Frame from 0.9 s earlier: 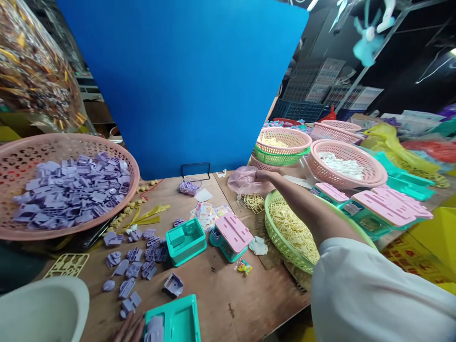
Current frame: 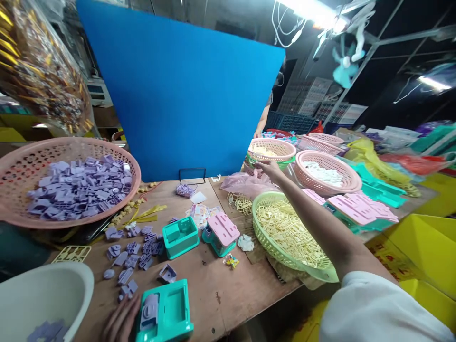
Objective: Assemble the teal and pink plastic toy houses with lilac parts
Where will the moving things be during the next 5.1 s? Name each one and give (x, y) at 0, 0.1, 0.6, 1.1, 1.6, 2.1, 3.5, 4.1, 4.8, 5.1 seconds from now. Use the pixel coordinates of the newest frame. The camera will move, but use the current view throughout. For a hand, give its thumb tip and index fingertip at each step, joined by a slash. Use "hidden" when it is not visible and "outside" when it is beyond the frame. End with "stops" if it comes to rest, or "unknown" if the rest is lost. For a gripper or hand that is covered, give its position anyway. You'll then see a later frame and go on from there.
teal toy house body: (165, 312) (165, 312) (165, 312) (165, 312) (165, 312) (165, 312) (165, 312) (174, 310) (169, 302) (167, 309)
clear plastic window pane: (252, 161) (247, 162) (141, 317) outside outside outside outside (189, 316) (193, 305) (191, 308)
small tan toy figure: hidden hidden hidden hidden hidden hidden (155, 340) hidden hidden (169, 314)
right hand: (251, 162)/(252, 169) (244, 165)/(245, 173) (153, 327)/(165, 317) (121, 251)/(132, 246) (113, 182)/(107, 186) (124, 171)/(119, 168) (141, 334)/(160, 314) (184, 313)/(197, 306) (184, 303)/(200, 301) (184, 306)/(203, 300)

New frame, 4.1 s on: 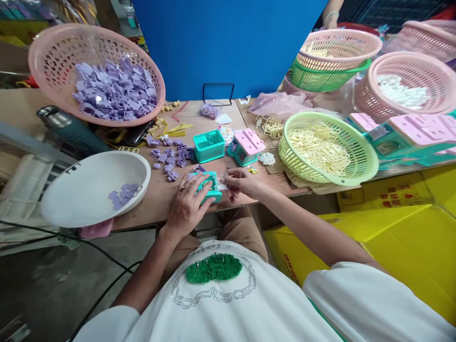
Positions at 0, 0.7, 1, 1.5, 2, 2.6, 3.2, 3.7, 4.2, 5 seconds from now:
teal toy house body: (208, 187) (204, 184) (202, 188) (203, 187) (203, 189) (203, 188) (204, 189) (199, 186) (199, 189) (204, 188)
clear plastic window pane: (222, 185) (223, 184) (222, 185) (222, 183) (224, 186) (222, 182) (220, 182) (205, 184) (206, 184) hidden
small yellow and orange toy accessory: (252, 170) (252, 170) (252, 170) (252, 170) (252, 170) (252, 170) (252, 170) (252, 170) (239, 174) (205, 183)
left hand: (212, 196)/(216, 182) (214, 196)/(223, 181) (207, 198)/(191, 168) (207, 198)/(190, 175) (207, 198)/(191, 175) (207, 197)/(192, 174) (207, 197)/(192, 174) (208, 198)/(192, 175) (196, 197)/(177, 172) (210, 198)/(190, 169)
right hand: (219, 180)/(226, 184) (217, 181)/(228, 184) (217, 182)/(230, 182) (214, 182)/(227, 180) (213, 184)/(228, 186) (214, 178)/(223, 183) (210, 176)/(228, 182) (200, 202)/(195, 189) (252, 171)/(250, 169) (211, 182)/(204, 178)

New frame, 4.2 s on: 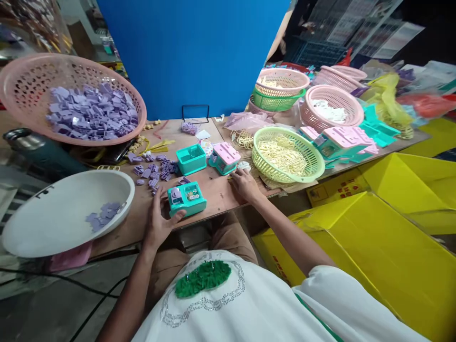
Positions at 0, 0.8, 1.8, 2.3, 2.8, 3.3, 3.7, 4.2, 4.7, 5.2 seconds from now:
teal toy house body: (186, 199) (190, 197) (190, 189) (198, 191) stops
small yellow and orange toy accessory: (220, 181) (192, 192) (184, 190) hidden hidden hidden hidden hidden (195, 179) hidden
colorful sticker sheet: hidden hidden (206, 124) (182, 188) (185, 177) (202, 165) (218, 168) (206, 166) (185, 164) (217, 166)
cream plastic accessory frame: hidden hidden hidden hidden hidden hidden (223, 160) (207, 163) (183, 156) (216, 158)
left hand: (184, 207)/(163, 185) (197, 206)/(177, 181) (195, 211)/(170, 183) (176, 189)/(174, 190) (179, 175)/(171, 171) (199, 163)/(188, 156) (213, 166)/(206, 167) (200, 155)/(198, 163) (189, 156)/(178, 159) (216, 158)/(209, 158)
right hand: (234, 178)/(232, 177) (197, 189)/(190, 186) (202, 118)/(209, 123) (222, 149)/(217, 146) unknown

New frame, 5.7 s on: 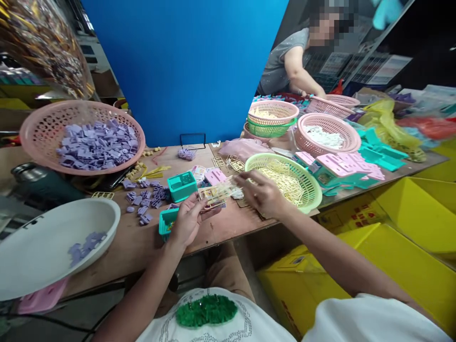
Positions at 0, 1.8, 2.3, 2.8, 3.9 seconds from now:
colorful sticker sheet: (213, 203) hidden hidden hidden (164, 223)
cream plastic accessory frame: (213, 196) hidden hidden hidden (164, 218)
pale yellow plastic ladder piece: (227, 187) hidden hidden hidden (165, 216)
small cream plastic part: hidden hidden hidden (265, 103) (173, 213)
right hand: (248, 183)/(235, 177) (266, 108)/(268, 109) unknown

